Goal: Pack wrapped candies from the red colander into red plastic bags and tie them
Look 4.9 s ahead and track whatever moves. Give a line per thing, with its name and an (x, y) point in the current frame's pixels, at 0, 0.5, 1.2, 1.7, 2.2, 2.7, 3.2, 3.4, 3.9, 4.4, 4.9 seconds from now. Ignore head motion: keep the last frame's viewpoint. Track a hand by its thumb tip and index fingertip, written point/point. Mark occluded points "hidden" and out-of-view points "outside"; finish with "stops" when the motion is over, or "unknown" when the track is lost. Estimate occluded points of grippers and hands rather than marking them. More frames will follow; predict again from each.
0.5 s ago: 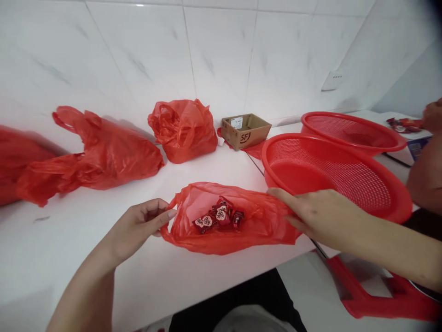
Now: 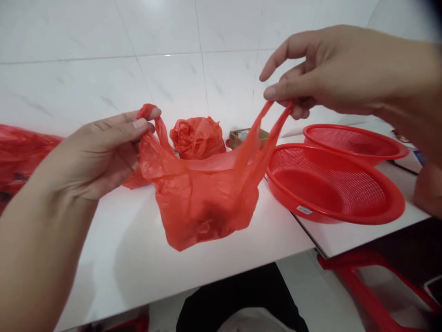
red plastic bag: (207, 203) (205, 187) (196, 213) (210, 200) (207, 199) (205, 194) (207, 192) (207, 190) (209, 191) (209, 192) (204, 192)
left hand: (152, 121)/(156, 118) (167, 101)/(173, 111) (193, 141)/(192, 167) (188, 169)/(202, 163) (174, 200)/(178, 206) (192, 181)/(198, 179) (195, 176)/(199, 175) (194, 177)/(197, 176) (192, 188)/(198, 180) (195, 184)/(197, 180) (178, 187)/(176, 200)
right hand: (265, 106)/(262, 95) (207, 103)/(210, 91) (198, 150)/(196, 138) (205, 158)/(195, 154) (229, 167)/(230, 174) (214, 172)/(215, 174) (214, 172)/(214, 171) (218, 171)/(218, 170) (219, 175)/(219, 174) (217, 174)/(220, 175) (224, 166)/(229, 174)

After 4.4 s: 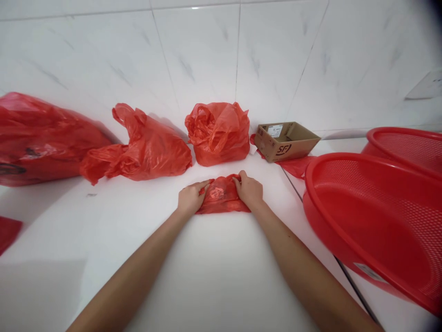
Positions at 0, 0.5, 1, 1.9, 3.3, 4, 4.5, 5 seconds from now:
red plastic bag: (222, 196) (217, 198) (225, 202) (223, 205) (82, 218) stops
left hand: (207, 187)/(210, 181) (185, 193)/(181, 208) (206, 170)/(215, 166) (220, 189)/(220, 190) (92, 156)/(90, 155) (124, 149)/(127, 145) unknown
right hand: (235, 178)/(238, 179) (247, 170)/(250, 181) (251, 156)/(249, 169) (259, 165)/(259, 171) (244, 177)/(249, 179) (241, 177)/(248, 179) stops

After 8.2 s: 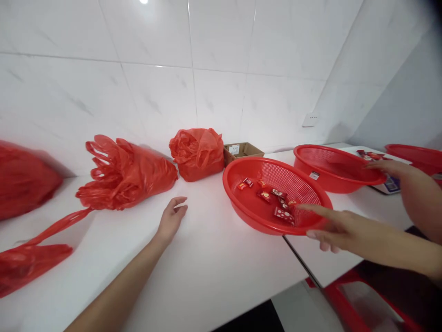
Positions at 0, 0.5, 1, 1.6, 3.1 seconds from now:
red plastic bag: hidden hidden hidden (200, 115) (180, 220)
round red bag stuffed with bags: (198, 153) (198, 153) (196, 158) (194, 159) (188, 153)
left hand: (189, 206)/(187, 200) (188, 202)/(190, 196) (187, 202)/(189, 196) (206, 208)/(215, 196) (138, 201)/(135, 205)
right hand: (311, 230)/(295, 207) (194, 153)/(191, 156) (191, 148)/(194, 147) (201, 98)/(202, 108) (229, 177)/(227, 177)

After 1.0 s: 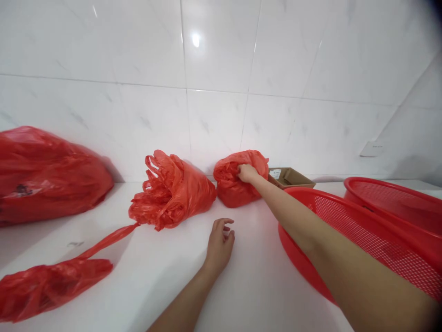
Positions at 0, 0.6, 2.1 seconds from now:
red plastic bag: hidden (265, 138) (235, 263)
round red bag stuffed with bags: (238, 179) (247, 183) (277, 188)
left hand: (230, 231)/(233, 224) (253, 244)/(264, 231) (195, 230)/(188, 233)
right hand: (235, 168)/(237, 167) (271, 121)/(268, 130) (336, 230)/(329, 228)

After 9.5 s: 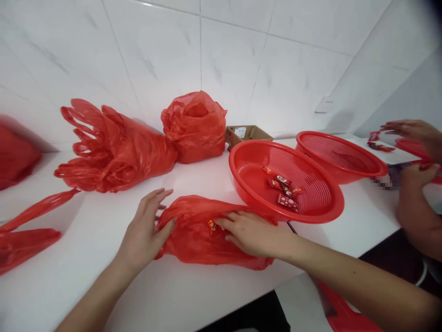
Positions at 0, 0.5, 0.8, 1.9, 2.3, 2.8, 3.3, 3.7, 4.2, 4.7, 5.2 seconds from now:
red plastic bag: (207, 234) (200, 229) (203, 234) (213, 249) (216, 249) (212, 245) (212, 252) (210, 249) (212, 243) (213, 239) (211, 252)
red and gold wrapped candies: (214, 226) (210, 224) (223, 240) (223, 240) (223, 240) (223, 240) hidden hidden hidden hidden hidden
dark red and brown wrapped candies: (280, 184) (280, 184) (280, 184) (212, 236) (211, 249) stops
red and white patterned candies: (288, 203) (288, 203) (288, 203) (288, 203) (288, 201) (289, 199) (207, 232) (199, 236) stops
small red and orange candies: hidden hidden hidden (290, 191) (290, 191) (290, 191) (290, 191) (290, 191) (291, 187) (271, 170) hidden
left hand: (176, 216)/(173, 193) (159, 233)/(175, 217) (174, 241)/(189, 215) (185, 242)/(185, 202) (182, 241)/(179, 198) (182, 230)/(169, 191) (179, 235)/(169, 191) (171, 238)/(174, 195) (176, 235)/(173, 196) stops
right hand: (229, 235)/(214, 221) (233, 233)/(210, 219) (229, 227)/(206, 204) (211, 255)/(206, 235) (245, 186)/(238, 180) (287, 205)/(287, 203) (216, 250)/(215, 232) (210, 241)/(196, 220) (291, 190)/(289, 192) (270, 178)/(269, 177) unknown

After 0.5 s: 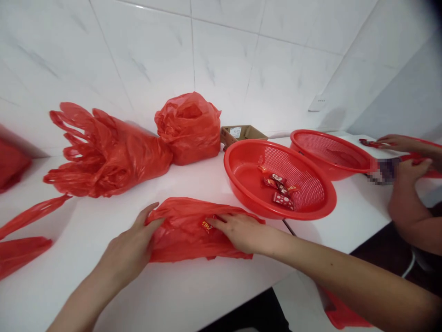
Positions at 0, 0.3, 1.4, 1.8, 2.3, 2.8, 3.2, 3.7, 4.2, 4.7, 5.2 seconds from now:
red plastic bag: (197, 231) (199, 236) (209, 251) (212, 250) (208, 246) (208, 253) (206, 251) (208, 245) (210, 240) (208, 253) (201, 251)
red and gold wrapped candies: (207, 225) (220, 241) (220, 241) (220, 241) (220, 241) hidden hidden hidden hidden hidden hidden
dark red and brown wrapped candies: (275, 182) (275, 182) (209, 237) (207, 251) stops
red and white patterned candies: (282, 199) (282, 199) (282, 199) (284, 198) (285, 197) (203, 233) (196, 238) stops
small red and orange candies: hidden hidden (283, 190) (283, 190) (283, 190) (283, 190) (283, 190) (286, 186) (267, 169) hidden hidden
left hand: (155, 236)/(171, 220) (169, 243)/(185, 217) (180, 245)/(181, 204) (178, 244)/(174, 200) (178, 233)/(164, 193) (174, 238)/(164, 193) (167, 241)/(169, 198) (171, 238)/(168, 198) (169, 238)/(165, 199) (169, 235)/(166, 196) (154, 242)/(165, 221)
right hand: (230, 234)/(207, 220) (224, 228)/(200, 206) (207, 256)/(202, 237) (239, 186)/(233, 181) (283, 203)/(283, 201) (210, 251)/(210, 233) (205, 242)/(192, 222) (287, 189)/(285, 191) (266, 177)/(264, 177) unknown

